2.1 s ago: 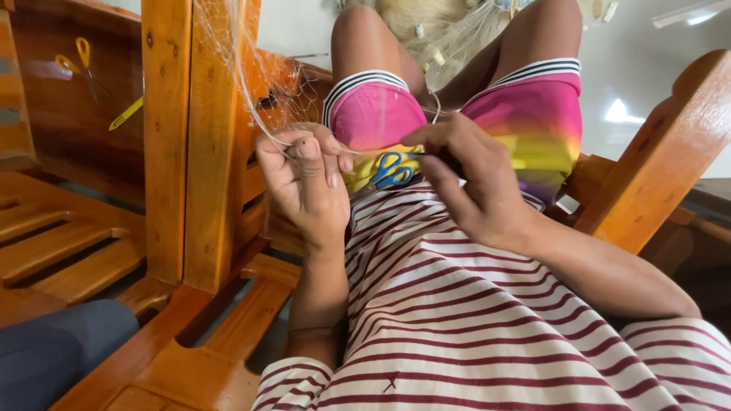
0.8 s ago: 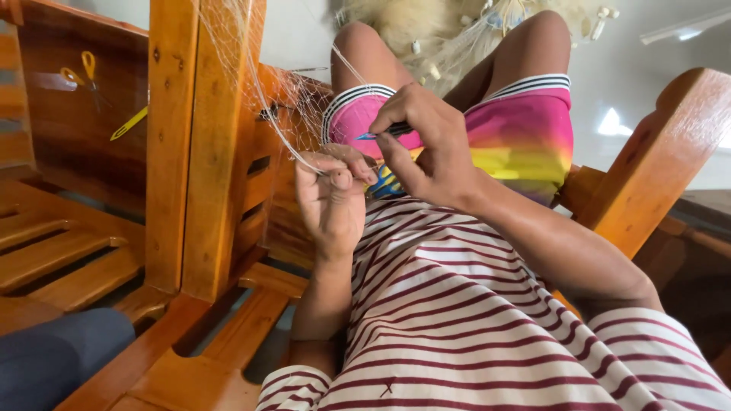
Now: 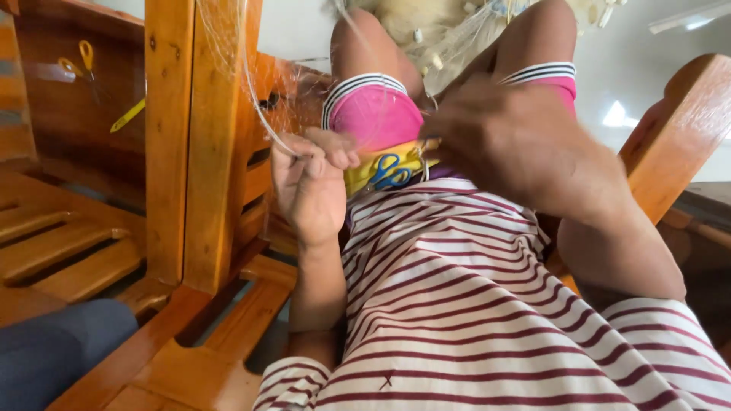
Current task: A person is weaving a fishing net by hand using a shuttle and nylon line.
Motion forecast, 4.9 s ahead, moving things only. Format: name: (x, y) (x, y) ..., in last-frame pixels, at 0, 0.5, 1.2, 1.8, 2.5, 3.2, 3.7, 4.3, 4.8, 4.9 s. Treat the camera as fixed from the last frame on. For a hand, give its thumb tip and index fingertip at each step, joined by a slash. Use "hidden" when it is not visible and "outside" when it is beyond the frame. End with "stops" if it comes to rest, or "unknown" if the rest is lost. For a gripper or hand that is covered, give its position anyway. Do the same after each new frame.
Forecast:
blue netting shuttle: hidden hidden (398, 164) (409, 145) (418, 132) (431, 121) (413, 216) (454, 210) (431, 220) (430, 223)
nylon fishing net with white edge line: (280, 108) (282, 109) (309, 119) (321, 101) (355, 71) (369, 69) (309, 105) (303, 122) (319, 112) (325, 112)
left hand: (320, 161)/(315, 157) (337, 201)/(307, 169) (340, 183)/(349, 171) (340, 157)/(341, 152) (357, 133)/(351, 128) (368, 136)/(355, 129) (350, 145)/(335, 147) (345, 169)/(329, 172) (363, 167)/(349, 167) (366, 167)/(353, 166)
right hand: (421, 149)/(421, 135) (364, 237)/(347, 220) (397, 160)/(377, 168) (393, 162)/(371, 150) (384, 143)/(404, 115) (414, 108)/(423, 114) (388, 183)/(419, 191) (437, 186)/(405, 185) (425, 197)/(401, 197) (425, 195)/(404, 197)

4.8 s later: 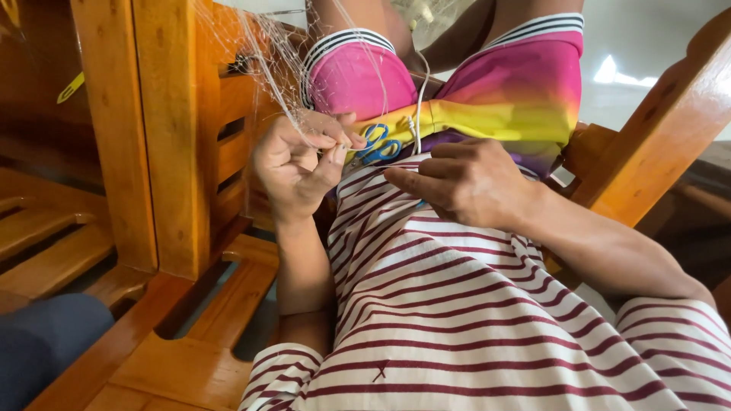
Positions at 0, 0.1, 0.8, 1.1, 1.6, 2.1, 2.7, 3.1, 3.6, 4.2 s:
blue netting shuttle: (425, 202) (424, 206) (420, 240) (417, 256) (376, 210) (323, 152) (372, 126) (409, 107) (377, 77) (372, 63)
nylon fishing net with white edge line: (291, 80) (299, 79) (280, 84) (280, 79) (259, 86) (267, 89) (265, 78) (255, 65) (210, 57) outside
left hand: (347, 145)/(331, 146) (351, 144)/(335, 144) (331, 152)/(335, 147) (341, 133)/(341, 153) (311, 142)/(321, 165) (305, 143)/(317, 161) (301, 141)/(319, 153) (281, 115)/(322, 125) (281, 128)/(308, 113) outside
right hand: (419, 177)/(391, 177) (418, 174)/(395, 177) (438, 150)/(413, 146) (399, 251)/(375, 233) (441, 232)/(387, 213) (341, 141)/(336, 138) (408, 172)/(398, 154) (360, 145)/(369, 112) (310, 115)/(308, 68) (362, 22)/(341, 22)

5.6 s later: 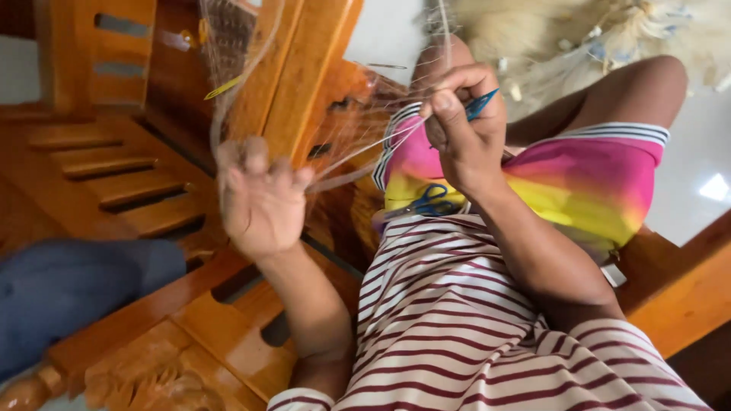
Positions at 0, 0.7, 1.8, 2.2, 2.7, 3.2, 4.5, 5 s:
blue netting shuttle: (474, 108) (459, 119) (484, 103) (484, 105) (477, 112) (484, 123) (465, 156) (462, 145)
nylon fishing net with white edge line: (331, 120) (310, 138) (315, 124) (323, 131) (332, 127) (342, 118) (342, 115) (340, 108)
left hand: (230, 174)/(235, 159) (240, 182)/(246, 160) (316, 189)/(277, 185) (330, 194)/(281, 194) (347, 186)/(287, 186) (342, 184)/(279, 177) (363, 172)/(287, 161) (303, 170)/(255, 109)
right hand: (438, 95)/(441, 92) (428, 100)/(433, 99) (459, 76)/(465, 76) (453, 80)/(460, 80) (445, 92)/(451, 90) (452, 103)/(456, 99) (432, 135)/(432, 132) (426, 124)/(424, 123)

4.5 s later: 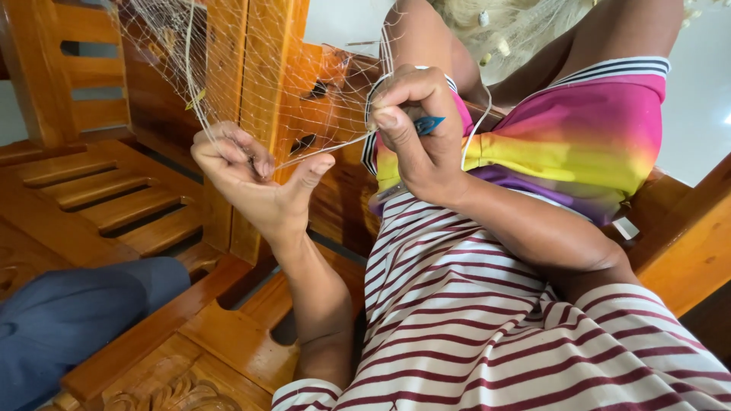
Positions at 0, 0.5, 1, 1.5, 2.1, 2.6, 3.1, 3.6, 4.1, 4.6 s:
blue netting shuttle: (425, 126) (422, 114) (415, 130) (403, 130) (332, 202) (339, 178) (349, 153) (359, 145) (437, 60) (331, 127)
nylon fishing net with white edge line: (286, 103) (288, 96) (270, 80) (259, 89) (256, 94) (262, 94) (280, 91) (287, 88) (282, 84) (279, 100)
left hand: (321, 160)/(244, 161) (264, 168)/(205, 112) (295, 135)/(300, 115) (262, 144)/(268, 125) (273, 146)/(284, 131) (274, 148)/(282, 133) (292, 151)/(299, 139) (327, 138)/(320, 136) (320, 145)/(315, 139) (298, 154)/(311, 152)
right hand: (385, 108)/(386, 105) (379, 98)/(379, 96) (365, 118)/(359, 92) (364, 121)/(361, 102) (318, 234)/(320, 210) (327, 183)/(363, 165) (332, 156)/(341, 94) (349, 112)/(344, 110) (459, 51)/(455, 55) (334, 130)/(324, 121)

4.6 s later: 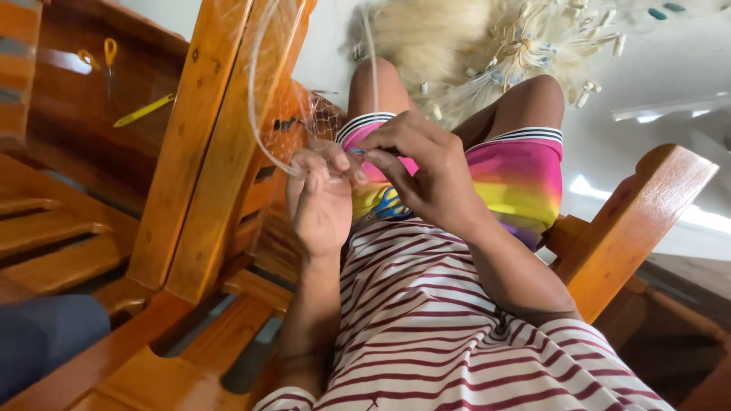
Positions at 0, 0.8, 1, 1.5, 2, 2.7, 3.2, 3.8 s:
blue netting shuttle: (363, 153) (558, 302) (428, 157) (385, 181) (397, 241) (419, 177) hidden hidden
nylon fishing net with white edge line: (303, 126) (305, 121) (295, 124) (318, 141) (344, 148) (339, 138) (316, 129) (339, 139)
left hand: (316, 177)/(324, 177) (324, 180)/(322, 177) (329, 185)/(314, 177) (375, 212)/(336, 197) (381, 227)/(357, 208) (374, 198)/(358, 185) (362, 181)/(344, 178) (376, 183)/(364, 179)
right hand: (367, 156)/(357, 147) (531, 303)/(530, 280) (421, 174)/(420, 159) (388, 190)/(377, 178) (394, 246)/(382, 243) (422, 175)/(407, 175) (420, 301)/(431, 284) (417, 208)/(402, 201)

